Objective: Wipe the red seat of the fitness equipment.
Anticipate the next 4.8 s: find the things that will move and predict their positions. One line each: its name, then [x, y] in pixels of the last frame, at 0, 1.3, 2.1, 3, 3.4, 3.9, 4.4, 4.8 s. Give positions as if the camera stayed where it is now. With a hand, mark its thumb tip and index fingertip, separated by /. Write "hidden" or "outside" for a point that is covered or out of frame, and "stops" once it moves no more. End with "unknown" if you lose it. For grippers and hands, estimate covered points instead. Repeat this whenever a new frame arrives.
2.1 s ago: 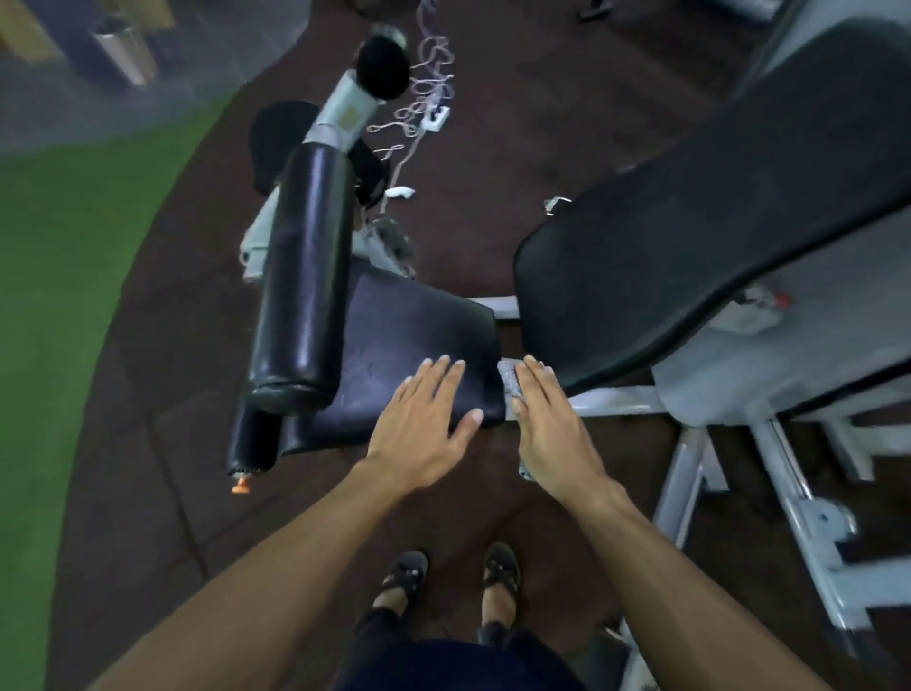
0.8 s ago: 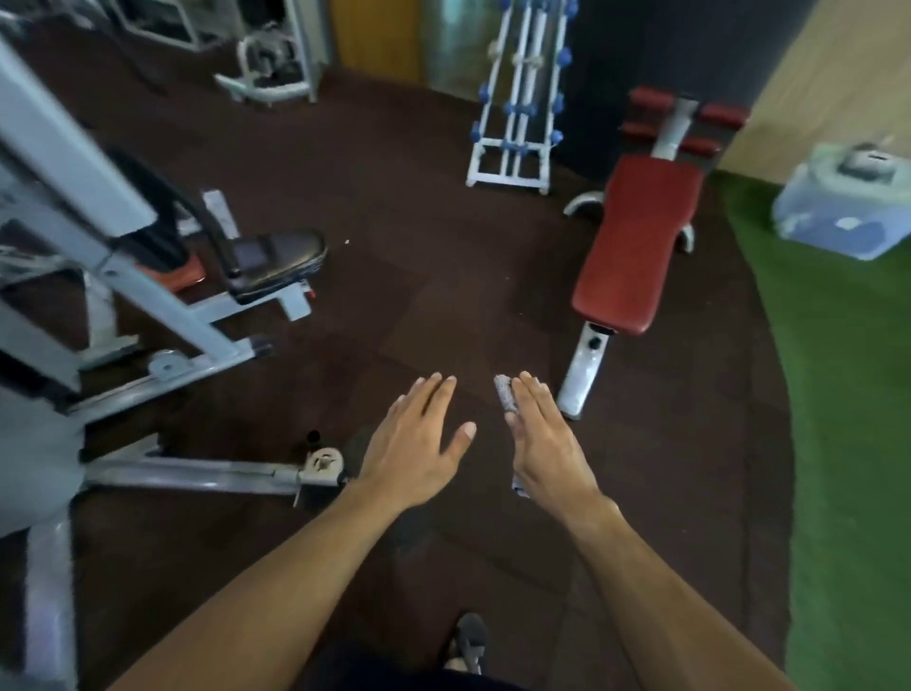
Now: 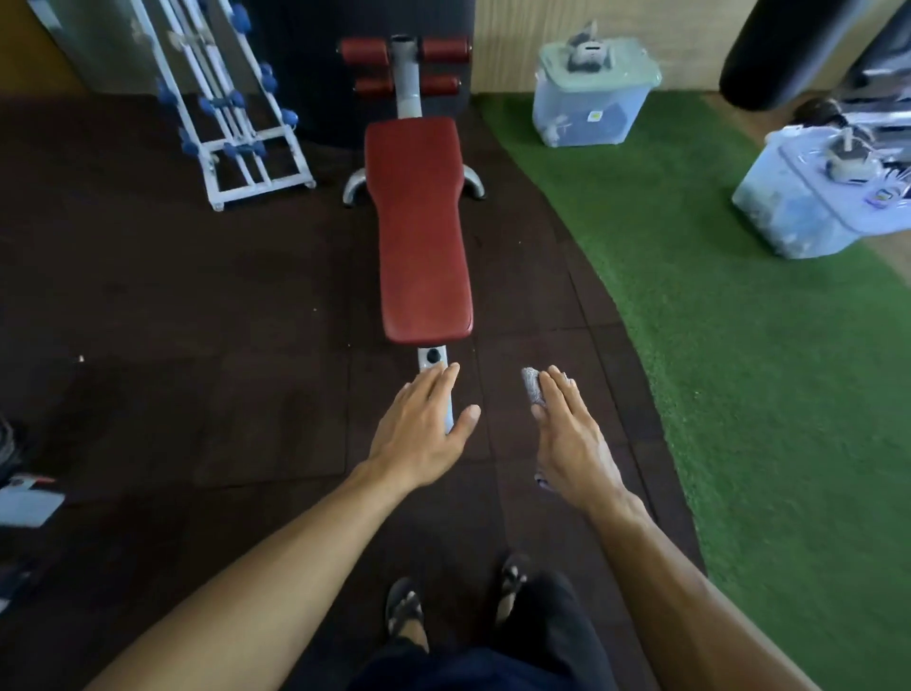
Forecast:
folded grey cleaning cloth: [535, 396] [464, 167] [418, 257] [397, 267] [417, 258] [419, 276] [419, 288] [400, 262]
left hand: [471, 405]/[450, 359] [441, 192]/[409, 195] [412, 305]/[390, 313] stops
right hand: [542, 409]/[544, 378] [467, 162]/[455, 162] [417, 263]/[402, 252] [393, 270]/[376, 263] [414, 259]/[395, 254] [419, 278]/[398, 276] [421, 289]/[400, 288] [397, 265]/[379, 259]

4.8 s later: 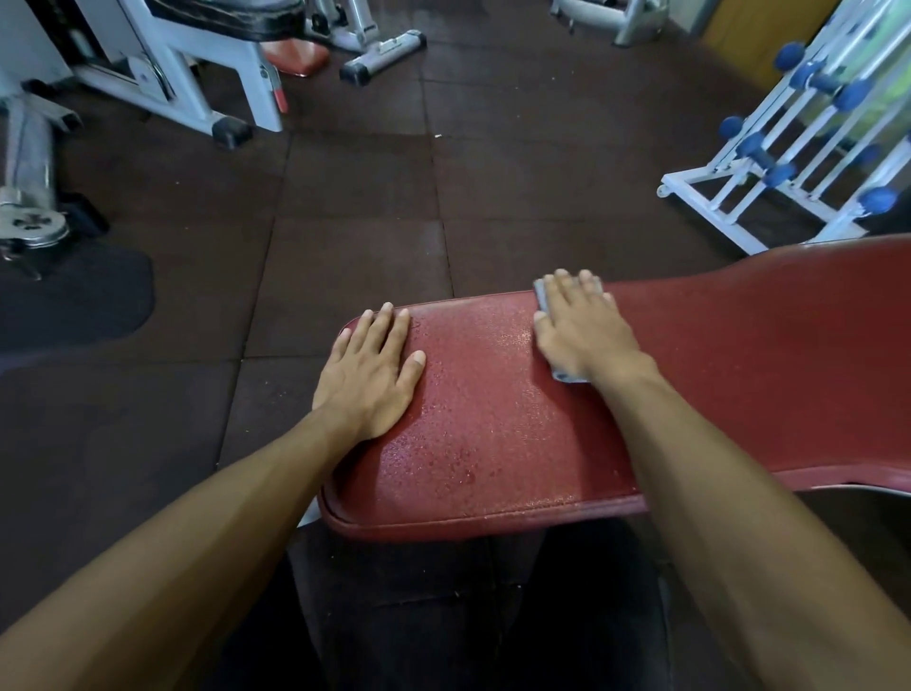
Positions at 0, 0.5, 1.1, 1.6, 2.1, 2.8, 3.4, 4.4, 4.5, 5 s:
folded grey cleaning cloth: [562, 326] [605, 405] [604, 410] [492, 384] [505, 368] [398, 378] [351, 391] [491, 424] [484, 430] [415, 459]
left hand: [418, 349]/[402, 306] [418, 351]/[400, 307] [417, 351]/[399, 306] [410, 348]/[397, 308] [548, 351]/[524, 309] [437, 375]/[420, 324] [387, 385]/[367, 336] [531, 422]/[517, 366] [520, 433]/[511, 373] [452, 456]/[441, 392]
right hand: [542, 312]/[552, 275] [593, 385]/[595, 336] [587, 389]/[598, 342] [477, 369]/[492, 320] [557, 336]/[562, 301] stops

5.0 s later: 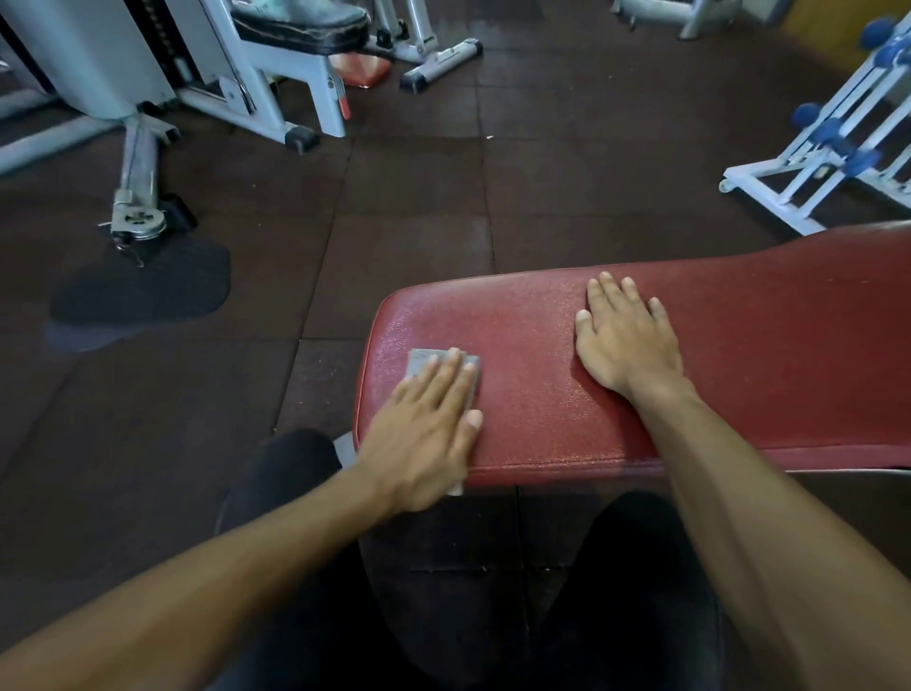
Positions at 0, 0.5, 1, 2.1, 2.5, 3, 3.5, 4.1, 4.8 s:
folded grey cleaning cloth: [440, 407] [431, 406] [418, 326] [706, 344] [596, 309] [623, 297] [723, 296] [785, 278] [695, 295]
left hand: [474, 406]/[467, 350] [457, 403]/[456, 351] [440, 306]/[428, 275] [576, 300]/[569, 267] [568, 301]/[557, 264] [573, 298]/[557, 263] [588, 291]/[566, 258] [671, 300]/[657, 260] [667, 302]/[654, 262]
right hand: [586, 312]/[597, 279] [588, 311]/[597, 278] [588, 313]/[599, 280] [693, 321]/[714, 281] [585, 298]/[580, 269] [613, 286]/[614, 256] [702, 280]/[719, 247] [772, 258]/[776, 235] [688, 285]/[671, 261]

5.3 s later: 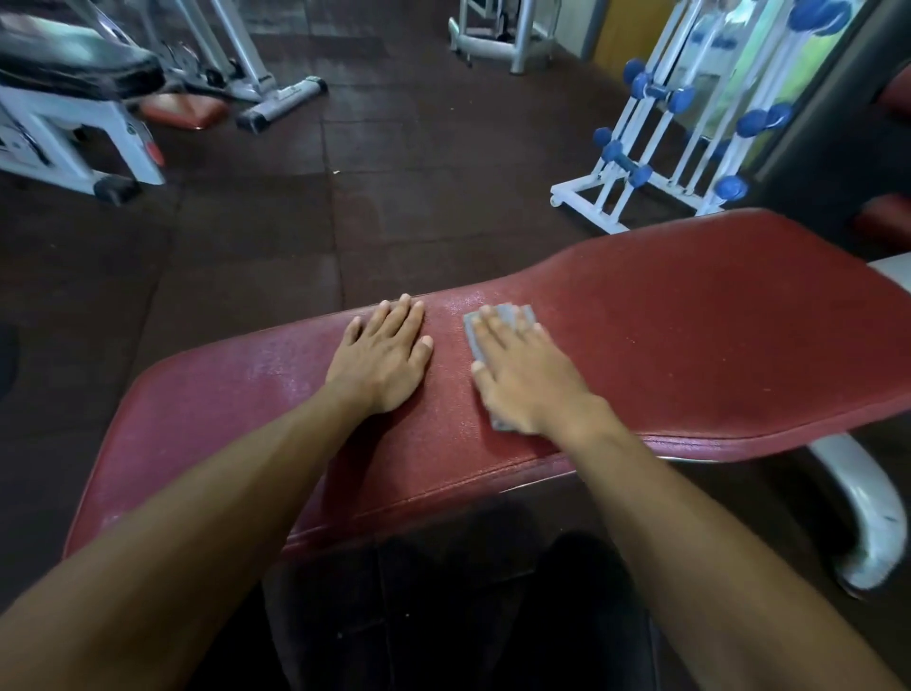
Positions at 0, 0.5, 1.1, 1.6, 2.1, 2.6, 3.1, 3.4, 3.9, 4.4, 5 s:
folded grey cleaning cloth: [501, 359] [509, 372] [592, 352] [668, 328] [651, 297] [624, 282] [599, 285] [582, 267] [718, 321] [777, 366] [787, 325]
left hand: [426, 334]/[417, 298] [425, 335]/[416, 298] [431, 331]/[418, 295] [540, 319]/[521, 282] [539, 317]/[523, 278] [538, 316]/[523, 275] [540, 316]/[524, 277] [539, 319]/[523, 278] [539, 321]/[522, 281] [538, 322]/[520, 283] [617, 282]/[588, 252]
right hand: [479, 354]/[482, 307] [480, 368]/[490, 320] [565, 344]/[572, 303] [649, 311]/[656, 276] [635, 288]/[637, 249] [613, 269]/[605, 237] [586, 274]/[572, 243] [562, 256]/[557, 252] [693, 308]/[696, 274] [761, 350]/[751, 309] [775, 314]/[769, 271]

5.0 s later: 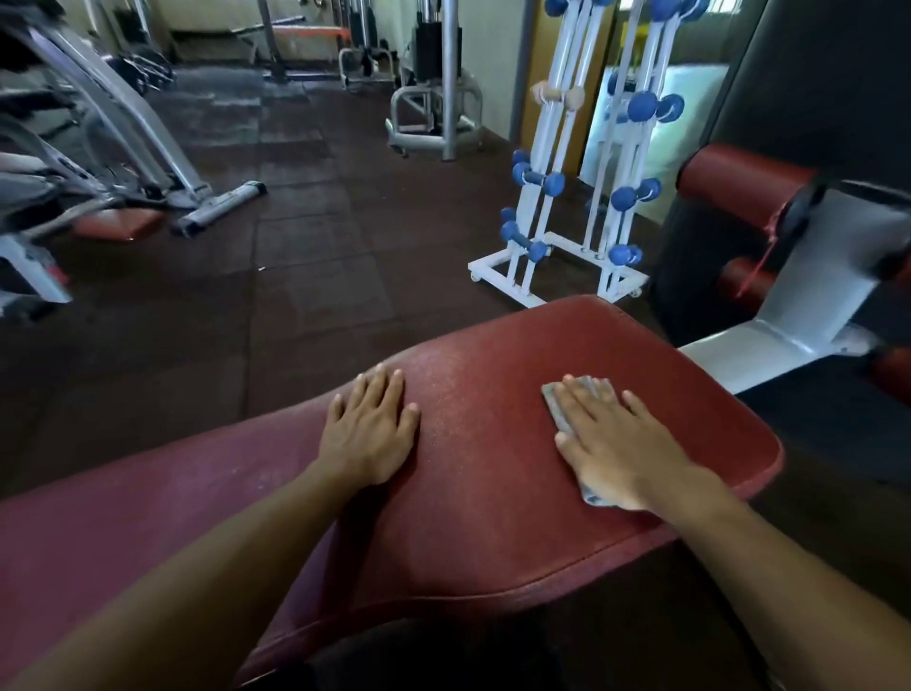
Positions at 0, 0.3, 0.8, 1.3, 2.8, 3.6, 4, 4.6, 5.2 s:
folded grey cleaning cloth: [581, 433] [467, 434] [446, 382] [465, 352] [577, 339] [577, 359] [605, 378] [634, 403] [656, 418]
left hand: [412, 400]/[395, 365] [411, 401]/[394, 364] [410, 398]/[394, 360] [410, 398]/[395, 360] [412, 400]/[396, 360] [412, 399]/[396, 363] [411, 399]/[394, 363] [413, 401]/[396, 365] [456, 388]/[444, 366]
right hand: [563, 424]/[562, 374] [450, 435]/[442, 384] [429, 381]/[422, 344] [439, 341]/[445, 334] [557, 330]/[547, 299] [548, 352]/[545, 320] [587, 370]/[579, 334] [607, 396]/[600, 357] [625, 403]/[618, 369]

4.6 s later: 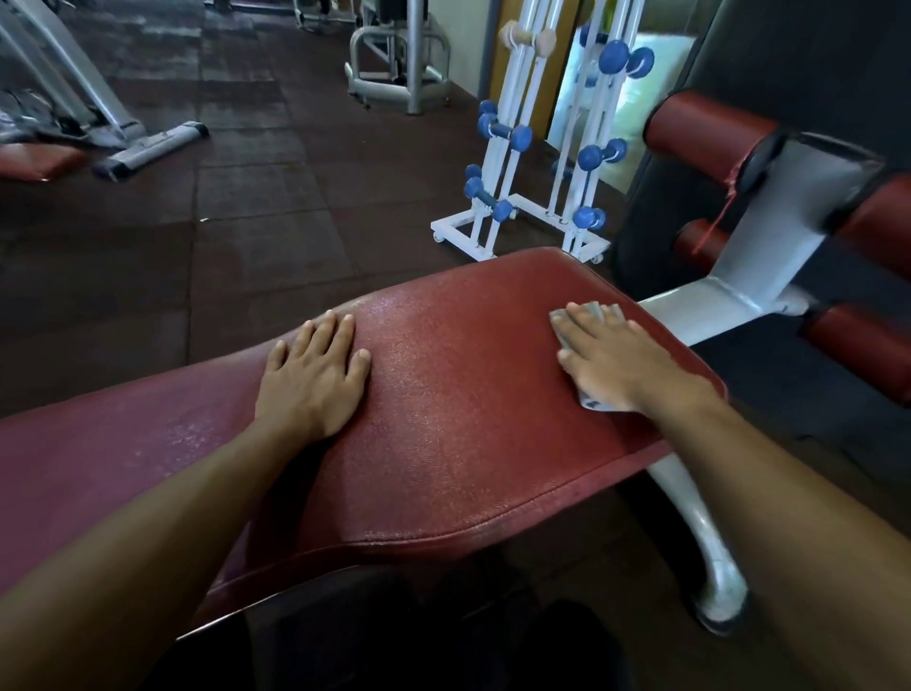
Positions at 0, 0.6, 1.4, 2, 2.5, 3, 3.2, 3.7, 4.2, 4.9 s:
folded grey cleaning cloth: [589, 352] [610, 366] [630, 362] [597, 337] [535, 273] [580, 267] [614, 325] [504, 355] [506, 380] [510, 380]
left hand: [362, 349]/[344, 312] [408, 335]/[396, 313] [473, 347]/[452, 308] [474, 346]/[454, 305] [474, 344]/[455, 301] [472, 343]/[453, 302] [472, 343]/[453, 302] [445, 347]/[435, 304] [411, 368]/[397, 324] [408, 370]/[396, 326]
right hand: [563, 344]/[558, 307] [580, 349]/[575, 318] [613, 381]/[588, 342] [563, 359]/[541, 320] [496, 287]/[485, 262] [558, 272]/[556, 252] [595, 345]/[577, 308] [462, 358]/[465, 321] [464, 356]/[474, 311] [476, 355]/[479, 322]

